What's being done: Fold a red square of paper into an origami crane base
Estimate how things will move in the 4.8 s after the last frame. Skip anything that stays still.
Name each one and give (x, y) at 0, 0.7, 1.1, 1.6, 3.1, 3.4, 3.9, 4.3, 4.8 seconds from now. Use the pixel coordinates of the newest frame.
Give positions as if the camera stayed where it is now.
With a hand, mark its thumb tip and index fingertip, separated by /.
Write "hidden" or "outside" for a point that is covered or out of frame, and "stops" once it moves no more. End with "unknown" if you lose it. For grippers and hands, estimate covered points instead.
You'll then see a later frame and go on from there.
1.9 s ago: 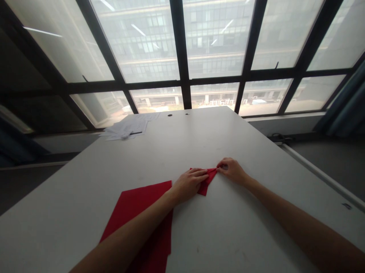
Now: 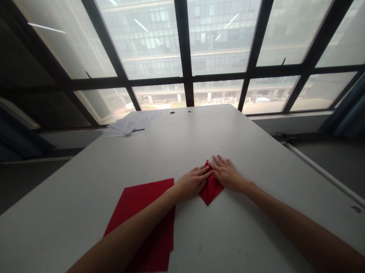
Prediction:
right hand: (212, 171)/(208, 163) (215, 164)/(209, 161) (214, 169)/(208, 164) (214, 168)/(209, 163) (213, 223)/(207, 189) (216, 217)/(208, 187) (214, 220)/(207, 189) stops

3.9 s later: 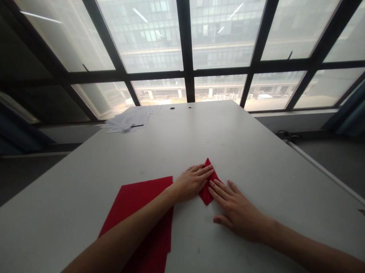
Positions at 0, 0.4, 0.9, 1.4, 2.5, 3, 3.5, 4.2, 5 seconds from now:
left hand: (208, 181)/(215, 171) (212, 178)/(214, 165) (210, 176)/(215, 166) (212, 181)/(216, 176) (210, 179)/(215, 172) (202, 168)/(207, 161) (204, 177)/(211, 166) stops
right hand: (214, 221)/(207, 188) (213, 220)/(207, 188) (213, 220)/(205, 188) (219, 186)/(213, 173) (212, 161)/(207, 157) (213, 176)/(208, 164) stops

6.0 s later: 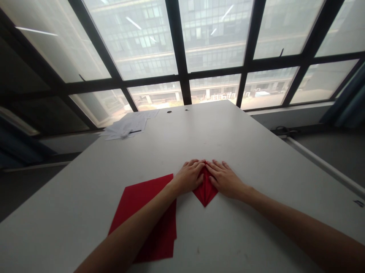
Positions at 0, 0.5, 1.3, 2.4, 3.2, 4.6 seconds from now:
left hand: (204, 176)/(208, 166) (204, 175)/(209, 166) (202, 170)/(207, 160) (205, 180)/(208, 165) (208, 184)/(214, 169) (218, 193)/(218, 172)
right hand: (210, 177)/(205, 165) (209, 177)/(204, 165) (210, 176)/(205, 165) (211, 179)/(205, 168) (212, 172)/(209, 162) (218, 167)/(216, 154)

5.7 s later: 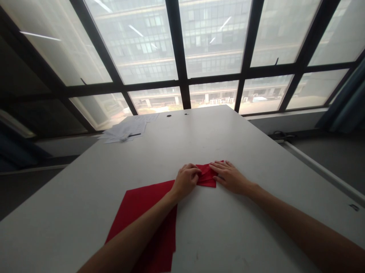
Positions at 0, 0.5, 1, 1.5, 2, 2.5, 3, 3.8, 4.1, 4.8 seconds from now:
folded red origami paper: (206, 174) (209, 174) (209, 175) (210, 174) (210, 166) (206, 168) (209, 172) (206, 174) stops
left hand: (197, 173)/(203, 172) (206, 183)/(212, 175) (207, 184)/(210, 180) (206, 179)/(208, 176) (202, 172)/(203, 174) (196, 162)/(199, 164) (199, 171)/(199, 166) (198, 174)/(198, 167) stops
right hand: (214, 177)/(208, 166) (217, 174)/(211, 166) (222, 174)/(211, 164) (223, 171)/(212, 167) (224, 162)/(218, 155) (220, 163)/(219, 162) (220, 168)/(217, 166) (214, 176)/(210, 174) (213, 179)/(210, 175) (212, 181)/(210, 174)

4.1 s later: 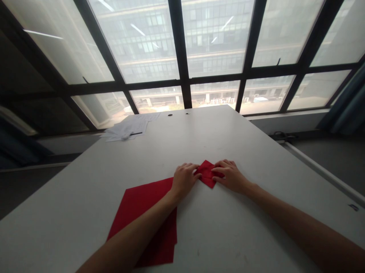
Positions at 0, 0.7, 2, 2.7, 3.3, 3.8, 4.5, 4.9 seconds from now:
left hand: (200, 175)/(201, 168) (200, 174)/(200, 166) (210, 180)/(218, 173) (212, 185)/(214, 183) (210, 183)/(212, 183) (210, 181)/(210, 183) (207, 172)/(208, 160) (206, 177)/(211, 171)
right hand: (213, 178)/(211, 174) (213, 180)/(211, 173) (214, 170)/(213, 160) (222, 162)/(219, 158) (223, 178)/(208, 181) (218, 177)/(214, 181) (216, 170)/(219, 168) (219, 169)/(215, 170)

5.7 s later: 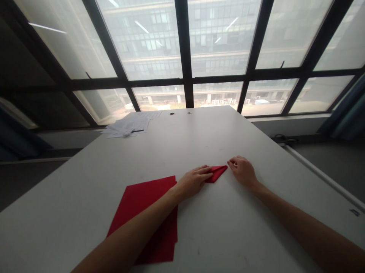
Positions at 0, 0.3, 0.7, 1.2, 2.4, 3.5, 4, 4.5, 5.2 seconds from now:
left hand: (205, 180)/(216, 175) (207, 180)/(218, 173) (206, 180)/(216, 175) (206, 174)/(212, 167) (213, 199)/(215, 169) (209, 179)/(210, 173) (202, 171)/(208, 171) (207, 178)/(206, 175) (202, 173)/(206, 169)
right hand: (229, 162)/(228, 163) (209, 184)/(209, 167) (212, 181)/(218, 166) (215, 179)/(214, 169) (214, 186)/(210, 168) (227, 169)/(217, 159) (222, 169)/(220, 171) (221, 173)/(220, 176) (223, 171)/(220, 173)

